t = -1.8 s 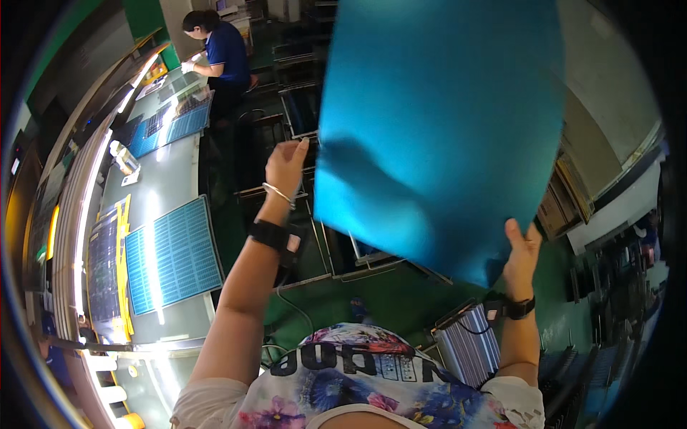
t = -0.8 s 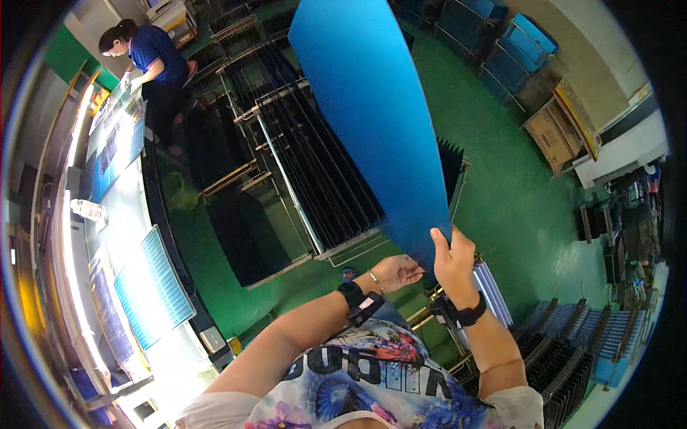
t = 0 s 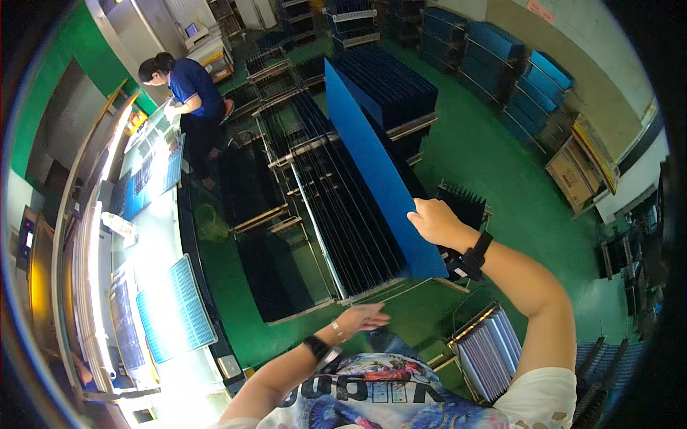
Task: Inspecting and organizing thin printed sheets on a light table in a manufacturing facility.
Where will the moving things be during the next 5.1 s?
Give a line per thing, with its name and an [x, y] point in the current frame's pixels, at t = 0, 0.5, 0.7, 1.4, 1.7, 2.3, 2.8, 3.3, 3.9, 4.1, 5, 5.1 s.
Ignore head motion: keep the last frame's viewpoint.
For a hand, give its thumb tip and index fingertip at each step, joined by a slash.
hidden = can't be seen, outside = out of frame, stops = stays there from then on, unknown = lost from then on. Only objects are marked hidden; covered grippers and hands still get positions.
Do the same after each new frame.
plain blue sheet: hidden hidden hidden hidden [470, 243] [509, 227] [462, 141] [188, 331] [261, 414] [262, 417] [239, 421] [238, 421]
left hand: [378, 306]/[384, 308] [280, 368]/[284, 366] [267, 383]/[272, 383] [275, 373]/[275, 369] [299, 355]/[299, 351] [306, 374]/[306, 370] [279, 352]/[283, 346] [208, 419]/[214, 406] outside outside [270, 411]/[237, 407] [270, 412]/[237, 408]
right hand: [411, 214]/[420, 213] [390, 202]/[400, 200] [374, 239]/[366, 224] [475, 295]/[478, 292] [469, 256]/[471, 257] [515, 244]/[519, 253] [477, 251]/[475, 230] [264, 381]/[262, 381] [158, 317]/[161, 315] [201, 329]/[192, 317] [239, 332]/[212, 325] [243, 329]/[213, 322]

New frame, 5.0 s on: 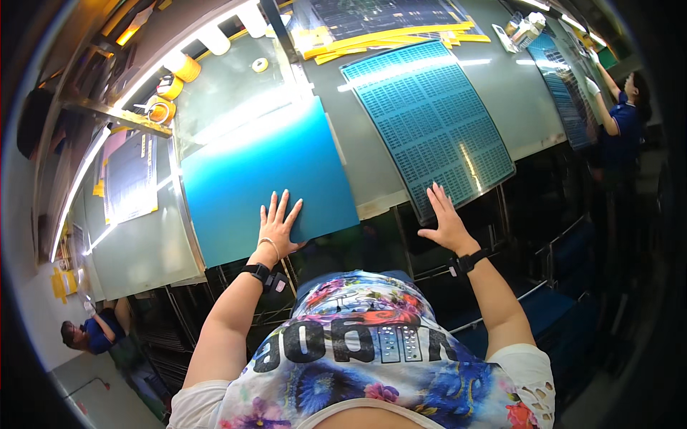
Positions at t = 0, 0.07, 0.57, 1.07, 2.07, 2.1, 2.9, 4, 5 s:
transparent film with black printed grid: [429, 123] [429, 123] [429, 123] [433, 119] [406, 135] [398, 137] [258, 178] [258, 186] [268, 189]
left hand: [303, 243]/[302, 200] [302, 245]/[301, 200] [311, 230]/[304, 193] [375, 207]/[378, 174] [332, 141]/[338, 120] [322, 135]/[333, 124] [177, 170]/[182, 169] [183, 178]/[188, 178] [200, 173]/[189, 167]
right hand: [423, 231]/[432, 191] [427, 237]/[438, 196] [418, 214]/[432, 198] [424, 210]/[431, 199] [506, 208]/[506, 200] [500, 210]/[499, 203] [368, 213]/[371, 215] [368, 219]/[374, 222] [380, 222]/[386, 224]

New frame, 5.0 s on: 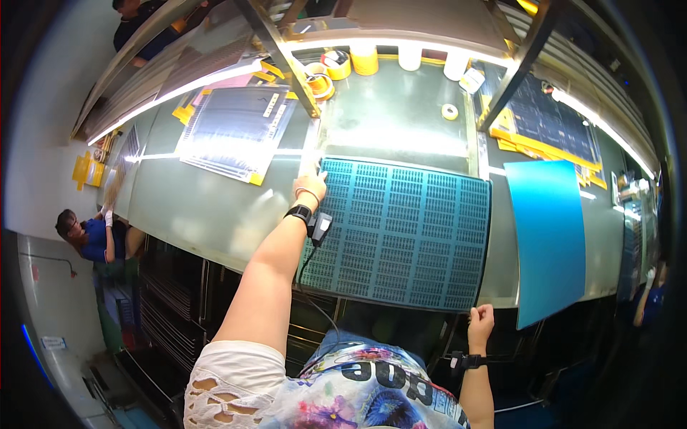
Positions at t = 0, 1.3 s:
right hand: [475, 309]/[478, 313] [490, 209]/[494, 190]

